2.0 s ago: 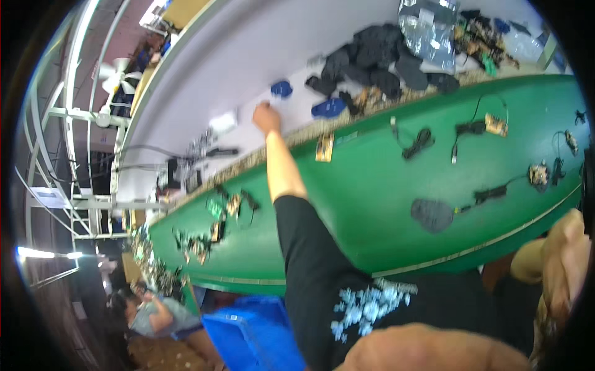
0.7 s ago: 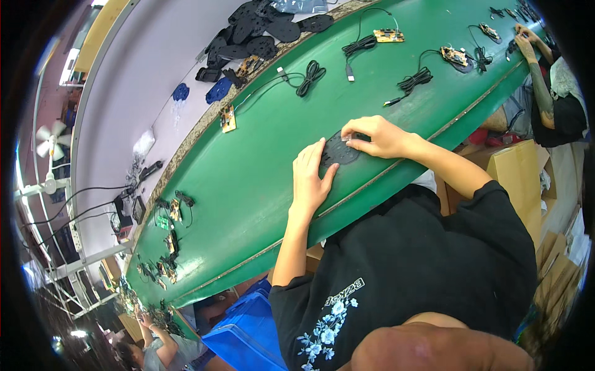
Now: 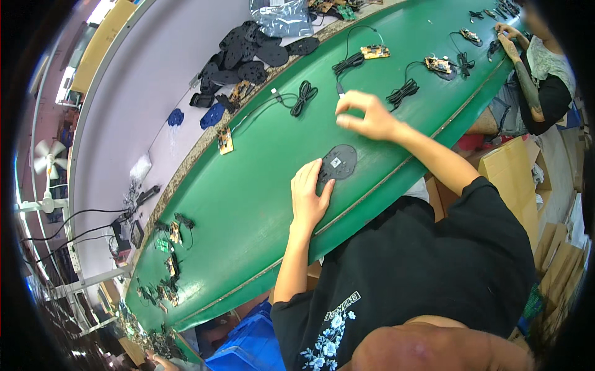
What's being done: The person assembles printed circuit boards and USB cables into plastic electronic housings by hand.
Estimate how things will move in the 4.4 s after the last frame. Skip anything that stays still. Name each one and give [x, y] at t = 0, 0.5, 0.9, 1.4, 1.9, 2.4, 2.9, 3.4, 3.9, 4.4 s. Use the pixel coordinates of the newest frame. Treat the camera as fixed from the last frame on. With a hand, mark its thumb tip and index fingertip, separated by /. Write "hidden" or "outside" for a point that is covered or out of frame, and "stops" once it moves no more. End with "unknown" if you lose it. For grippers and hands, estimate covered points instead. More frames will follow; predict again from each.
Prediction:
circuit board with USB cable: [375, 52] [382, 44] [166, 42] [375, 181] [374, 195] [336, 143] [335, 143] [341, 146] [343, 139] [331, 150]
left hand: [331, 181]/[319, 160] [332, 180]/[322, 159] [278, 163]/[234, 149] [345, 210]/[345, 200] [356, 199]/[354, 188] [319, 175]/[317, 170] [323, 176]/[322, 171] [329, 192]/[326, 179] [330, 169]/[329, 162] [334, 171]/[336, 160]
right hand: [342, 121]/[343, 112] [371, 45]/[374, 41] [168, 21]/[168, 13] [378, 170]/[375, 158] [386, 203]/[361, 180] [327, 158]/[319, 142] [325, 155]/[317, 139] [329, 154]/[325, 141] [335, 150]/[335, 141] [338, 149]/[332, 145]

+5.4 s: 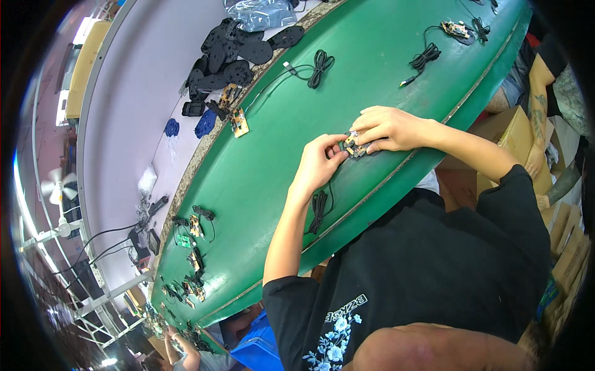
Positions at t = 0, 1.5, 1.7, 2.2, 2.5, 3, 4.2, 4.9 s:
black plastic mouse base: [361, 146] [378, 135] [376, 135] [377, 142] [378, 140] [381, 143] [388, 137] [394, 135]
circuit board with USB cable: [356, 146] [373, 131] [372, 132] [372, 140] [373, 139] [375, 143] [383, 135] [387, 134]
left hand: [346, 155]/[347, 138] [356, 149]/[348, 133] [357, 150]/[347, 134] [364, 157]/[355, 142] [367, 154]/[358, 137] [367, 158]/[360, 140] [376, 157]/[369, 138] [382, 152]/[371, 133]
right hand: [371, 152]/[360, 143] [374, 137]/[362, 126] [375, 138]/[364, 125] [382, 140]/[370, 132] [376, 135]/[374, 127] [386, 146]/[375, 134] [395, 137]/[386, 128] [397, 133]/[390, 125]

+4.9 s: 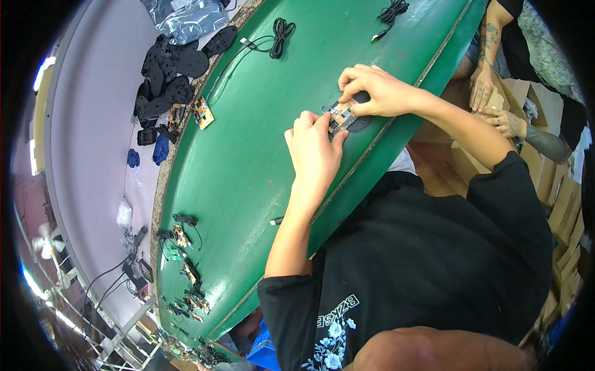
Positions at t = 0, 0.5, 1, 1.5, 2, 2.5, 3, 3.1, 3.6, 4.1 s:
black plastic mouse base: [351, 114] [352, 113] [356, 113] hidden hidden hidden hidden [410, 42] stops
circuit board with USB cable: [343, 114] [344, 113] [348, 114] hidden hidden hidden hidden [405, 38] stops
black plastic mouse base: hidden hidden hidden hidden [162, 82] [244, 203] [242, 214] [244, 211] [257, 186] [260, 189]
small clear plastic lens: hidden hidden hidden hidden hidden hidden hidden [222, 169] [258, 179] [259, 179]
left hand: [344, 133]/[328, 115] [344, 134]/[330, 114] [351, 136]/[335, 116] [240, 172]/[229, 167] [232, 185]/[220, 180] [276, 200]/[255, 190] [266, 208]/[240, 191] [268, 204]/[236, 188] [273, 183]/[243, 166] [273, 183]/[250, 168]
right hand: [356, 110]/[347, 102] [358, 110]/[349, 102] [360, 109]/[350, 86] [368, 50]/[358, 29] [178, 72]/[169, 69] [141, 173]/[136, 170] [176, 178]/[175, 178] [226, 151]/[225, 154] [267, 166]/[265, 162] [272, 166]/[269, 163]

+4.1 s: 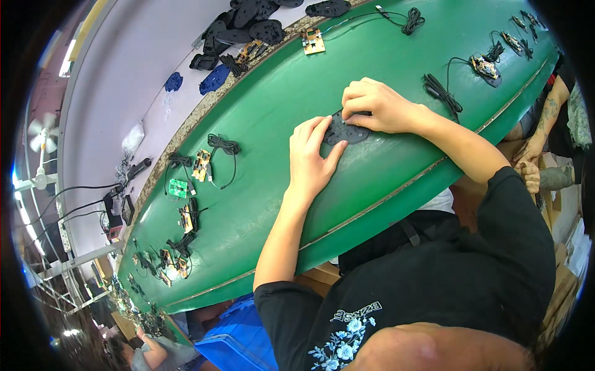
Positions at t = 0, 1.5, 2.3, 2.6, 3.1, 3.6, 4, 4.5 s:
black plastic mouse base: [346, 129] [353, 128] [354, 128] [351, 129] [358, 131] stops
small clear plastic lens: [346, 122] [352, 125] [355, 123] stops
circuit board with USB cable: [312, 41] [312, 41] [312, 41] [312, 41] [284, 23] [189, 38] [331, 105] [344, 88]
black plastic mouse base: [327, 8] [327, 8] [327, 8] [327, 8] [317, 51] [264, 113] stops
left hand: [343, 143]/[329, 117] [345, 144]/[336, 121] [345, 146]/[338, 124] [343, 148]/[333, 124] [333, 137]/[313, 109] [203, 56]/[206, 38] [292, 145]/[294, 139] [322, 140]/[320, 131]
right hand: [352, 124]/[351, 119] [357, 126]/[357, 120] [359, 123]/[360, 115] [332, 56]/[340, 39] [275, 18]/[278, 24] [195, 64]/[167, 68] [318, 130]/[314, 119] [330, 96]/[327, 87]

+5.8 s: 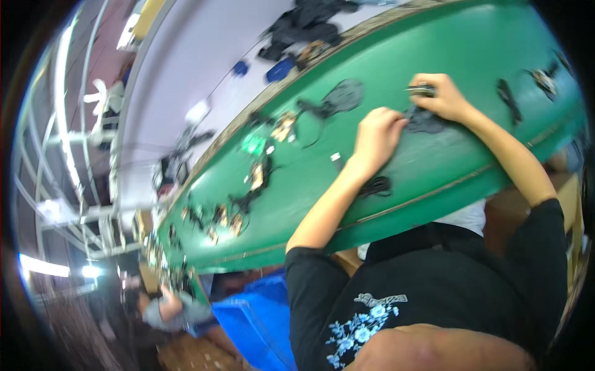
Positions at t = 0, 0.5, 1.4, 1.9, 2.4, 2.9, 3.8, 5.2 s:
black plastic mouse base: [424, 119] [424, 119] [424, 119] [424, 119] [431, 128] [441, 128] [448, 129] [527, 41]
circuit board with USB cable: [421, 90] [421, 105] [401, 97] [412, 108] [421, 125] [433, 124] [439, 122] [525, 37]
black plastic mouse base: [342, 97] [342, 97] [342, 97] [342, 97] [342, 97] [342, 97] [342, 97] [378, 175]
left hand: [404, 121]/[401, 118] [395, 137]/[404, 129] [409, 126]/[413, 116] [407, 128]/[414, 112] [408, 129]/[417, 113] [428, 138]/[423, 120] [435, 139]/[430, 120] [379, 193]/[370, 161]
right hand: [414, 99]/[416, 93] [415, 110]/[415, 103] [406, 104]/[405, 94] [423, 107]/[420, 100] [435, 136]/[427, 122] [448, 126]/[438, 110] [451, 120]/[453, 112] [357, 152]/[346, 133]

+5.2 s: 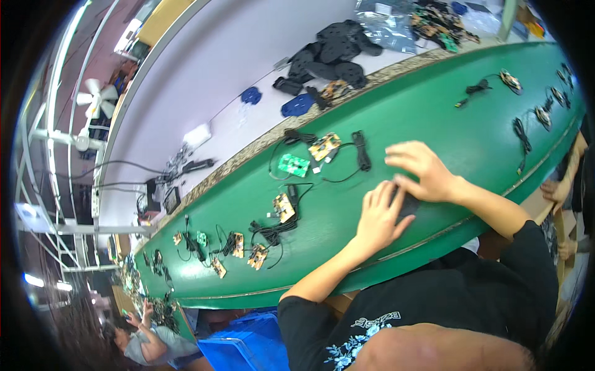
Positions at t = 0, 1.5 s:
black plastic mouse base: [405, 200] [392, 199]
left hand: [407, 215]/[403, 187] [387, 211]/[389, 181]
right hand: [399, 178]/[391, 161] [429, 180]/[428, 177]

